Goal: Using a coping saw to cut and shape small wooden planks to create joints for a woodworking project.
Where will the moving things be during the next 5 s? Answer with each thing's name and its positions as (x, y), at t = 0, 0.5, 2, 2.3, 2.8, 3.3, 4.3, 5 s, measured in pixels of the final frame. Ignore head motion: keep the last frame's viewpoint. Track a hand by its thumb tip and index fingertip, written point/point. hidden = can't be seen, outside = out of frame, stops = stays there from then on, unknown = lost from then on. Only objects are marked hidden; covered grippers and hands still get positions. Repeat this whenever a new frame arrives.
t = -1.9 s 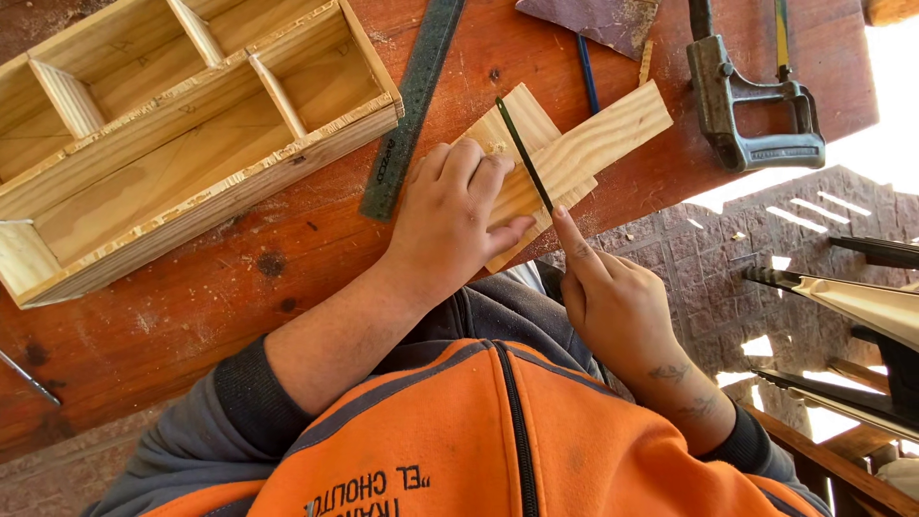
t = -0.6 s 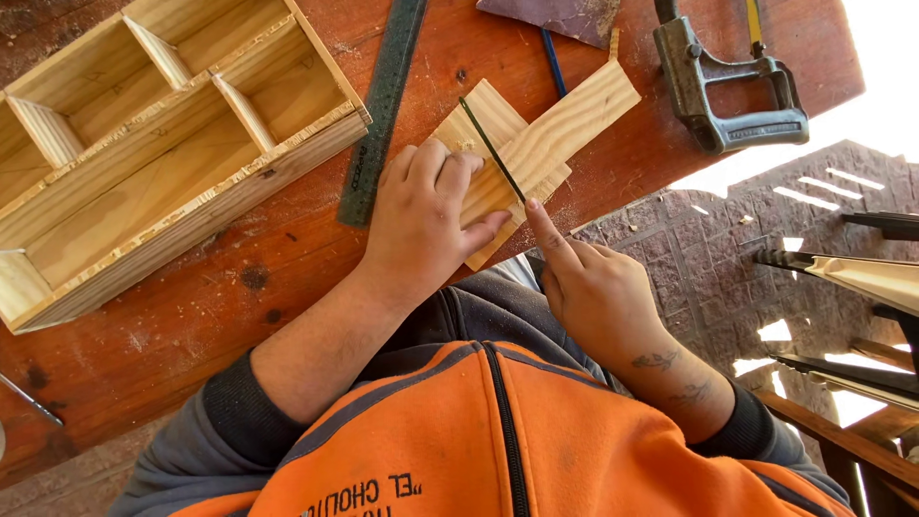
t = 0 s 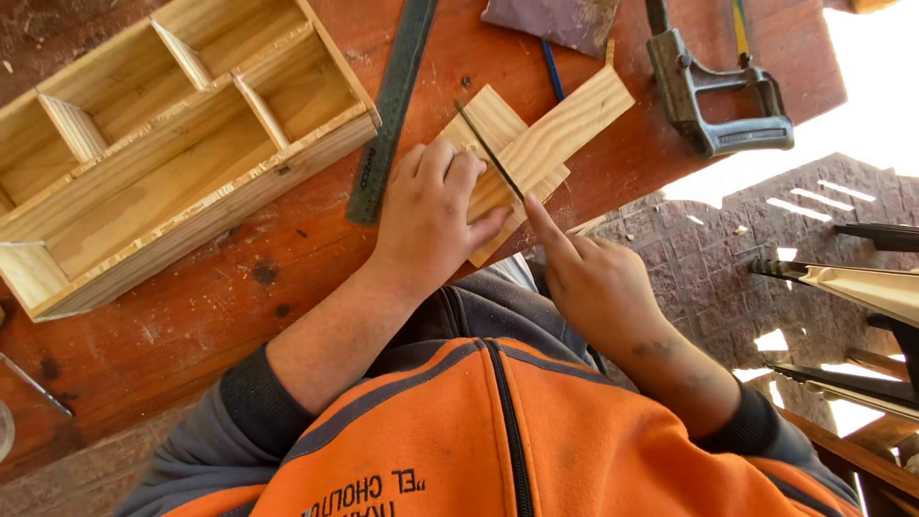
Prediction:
thin hacksaw blade: (524, 201) (520, 193) (514, 183) (525, 194) (579, 171) (562, 209) (516, 196) (511, 195)
narrow pine plank: (546, 145) (546, 145) (544, 151) (555, 163) (558, 158) (537, 134) (534, 142) (530, 146)
left hand: (506, 209)/(478, 171) (504, 213)/(477, 172) (511, 207)/(475, 174) (515, 218)/(483, 181) (480, 189)/(486, 182) (480, 190)/(476, 160) (495, 210)/(470, 158) (494, 210)/(469, 161)
right hand: (556, 255)/(531, 203) (549, 244)/(525, 196) (544, 242)/(518, 185) (554, 252)/(529, 198) (588, 223)/(589, 159) (568, 233)/(568, 184) (550, 263)/(527, 196) (541, 265)/(517, 200)

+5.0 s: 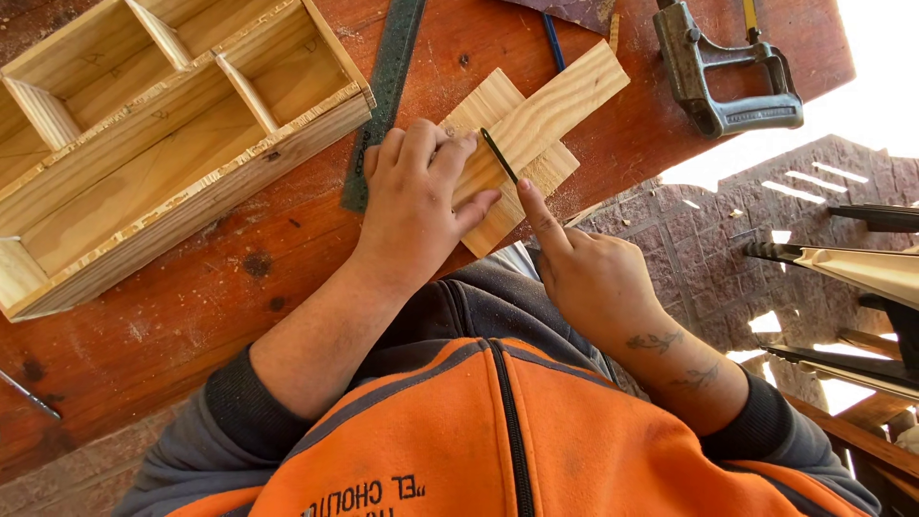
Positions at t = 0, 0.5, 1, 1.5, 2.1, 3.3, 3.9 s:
thin hacksaw blade: (514, 178) (523, 190) (514, 180) (505, 170) (499, 157) (506, 169) (596, 203)
right hand: (546, 251)/(521, 183) (556, 260)/(530, 196) (550, 250)/(523, 186) (542, 237)/(515, 173) (531, 227)/(505, 165) (537, 237)/(518, 173) (584, 219)/(601, 126)

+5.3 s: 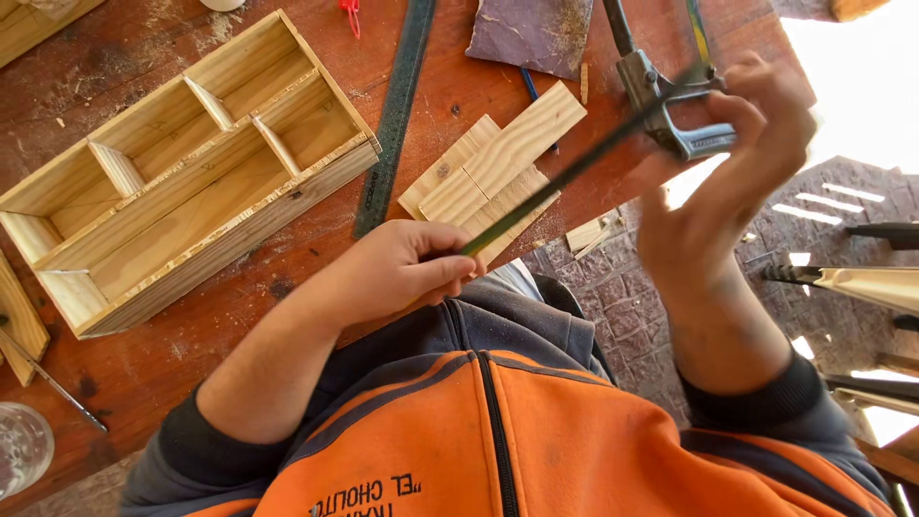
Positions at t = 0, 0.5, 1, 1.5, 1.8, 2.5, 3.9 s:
thin hacksaw blade: (574, 169) (522, 182) (481, 191) (479, 188) (478, 179) (471, 181) (485, 194)
left hand: (475, 268)/(479, 281) (343, 174)/(377, 168) (473, 218)/(458, 179) (470, 220)/(454, 177) (472, 220)/(454, 177) (471, 219)/(458, 188) (465, 213)/(458, 187)
right hand: (644, 168)/(745, 89) (551, 241)/(537, 212) (506, 240)/(484, 186) (511, 231)/(484, 186) (510, 221)/(483, 178) (502, 220)/(473, 178) (521, 249)/(494, 208)

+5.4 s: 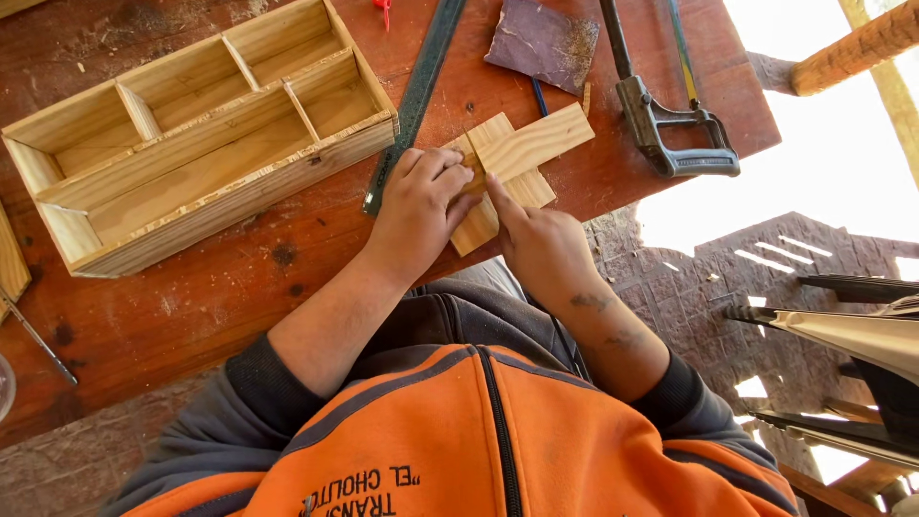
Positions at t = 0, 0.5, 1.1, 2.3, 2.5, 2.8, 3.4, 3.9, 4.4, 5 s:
thin hacksaw blade: (482, 169) (479, 163) (476, 158) (479, 160) (489, 177) (490, 180) (503, 207) (494, 188) stops
left hand: (479, 194)/(470, 177) (478, 192)/(467, 174) (477, 192)/(465, 178) (479, 191)/(465, 177) (478, 195)/(466, 182) (475, 192)/(465, 181) (479, 212)/(479, 190) (484, 210)/(475, 196) stops
right hand: (505, 224)/(488, 180) (501, 218)/(484, 167) (500, 214)/(482, 165) (502, 211)/(482, 167) (518, 233)/(499, 186) (518, 234)/(498, 190) (530, 257)/(511, 216) (520, 240)/(499, 194) (527, 250)/(503, 204) (528, 249)/(505, 206)

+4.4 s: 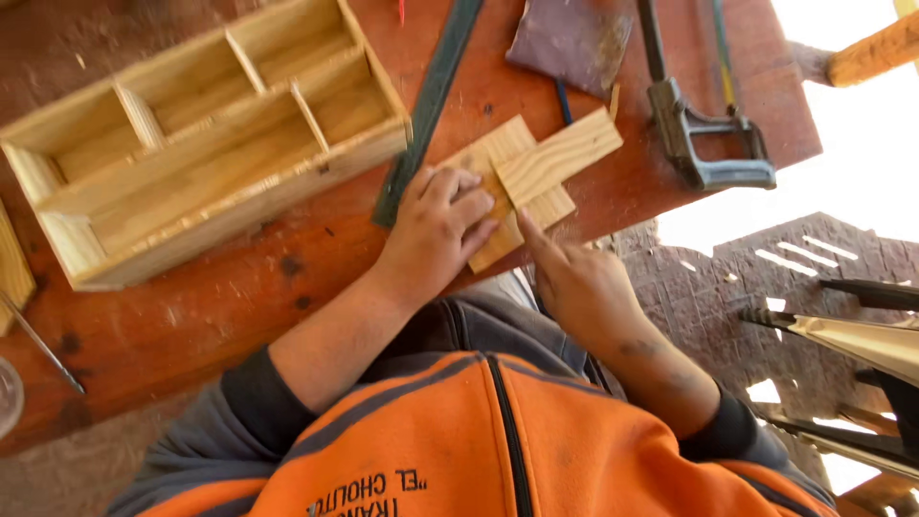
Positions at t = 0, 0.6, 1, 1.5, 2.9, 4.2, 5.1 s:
thin hacksaw blade: (513, 205) (514, 203) (496, 173) (508, 198) (519, 205) (521, 203) (549, 236)
right hand: (543, 263)/(520, 214) (544, 262)/(522, 216) (524, 227)/(503, 183) (539, 255)/(516, 211) (548, 265)/(527, 217) (550, 260)/(531, 217) (570, 269)/(548, 230)

